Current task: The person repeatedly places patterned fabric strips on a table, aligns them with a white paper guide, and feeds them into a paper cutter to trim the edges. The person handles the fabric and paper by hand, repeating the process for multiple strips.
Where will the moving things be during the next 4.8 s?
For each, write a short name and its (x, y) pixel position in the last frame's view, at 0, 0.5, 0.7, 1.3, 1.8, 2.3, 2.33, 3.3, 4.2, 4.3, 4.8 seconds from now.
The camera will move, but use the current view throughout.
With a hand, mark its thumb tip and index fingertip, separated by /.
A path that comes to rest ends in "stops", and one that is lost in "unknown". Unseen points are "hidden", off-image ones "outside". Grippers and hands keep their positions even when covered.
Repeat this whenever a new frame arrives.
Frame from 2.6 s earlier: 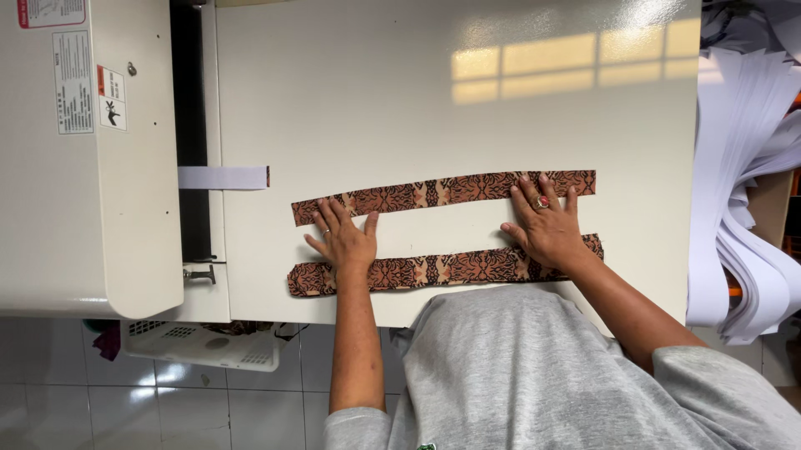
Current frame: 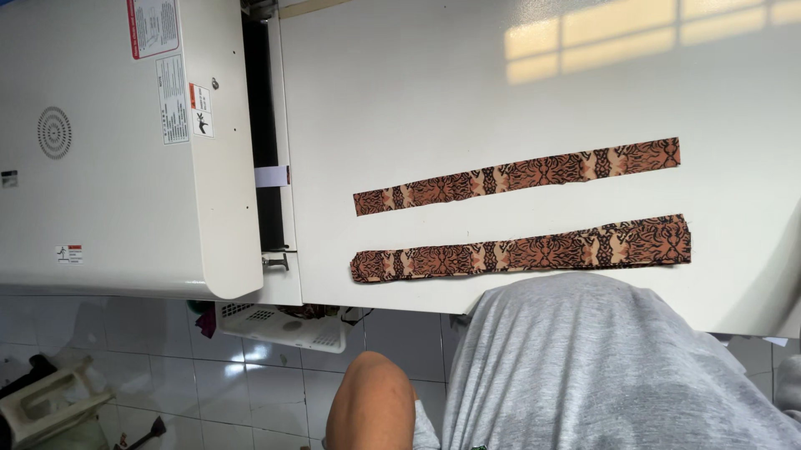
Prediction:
brown patterned fabric strip: (513, 176) (513, 176) (513, 176) (513, 176) (513, 176) (513, 176) (513, 176) (504, 165) (401, 155) (392, 156) (380, 157)
long white paper strip: hidden hidden hidden (525, 248) (515, 216) (492, 181) (492, 181) (494, 181) (384, 163) (375, 162) (366, 162)

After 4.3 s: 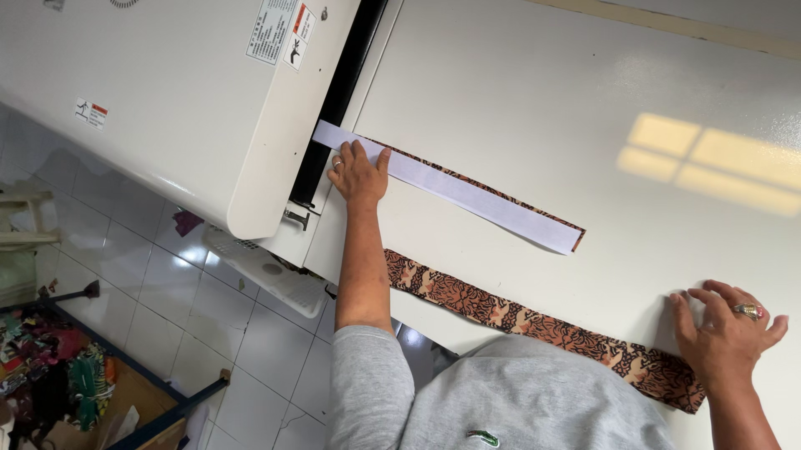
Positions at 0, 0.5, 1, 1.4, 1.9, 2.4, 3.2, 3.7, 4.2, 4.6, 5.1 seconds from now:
brown patterned fabric strip: (456, 175) (444, 170) (403, 156) (406, 156) (416, 167) (411, 163) (403, 162) (398, 160) (390, 157) stops
long white paper strip: (446, 186) (436, 181) (399, 167) (403, 171) (405, 174) (402, 168) (397, 166) (390, 163) (384, 162) stops
left hand: (389, 150)/(354, 143) (376, 141)/(341, 135) (415, 198)/(407, 196) (373, 175)/(388, 175) (358, 153)/(358, 156) (375, 155)/(371, 157) (369, 154)/(369, 160) (374, 157)/(371, 162) (362, 152)/(364, 159) (382, 158)/(379, 165) (398, 165)/(396, 174)
right hand: (675, 305)/(694, 309) (648, 278)/(661, 281) (482, 209)/(492, 191) (464, 205)/(483, 200) (470, 203)/(483, 202) (472, 195)/(483, 204) (463, 194)/(472, 199) (455, 191)/(463, 196) (444, 185)/(453, 192) (440, 181)/(447, 187) (433, 181)/(440, 186)

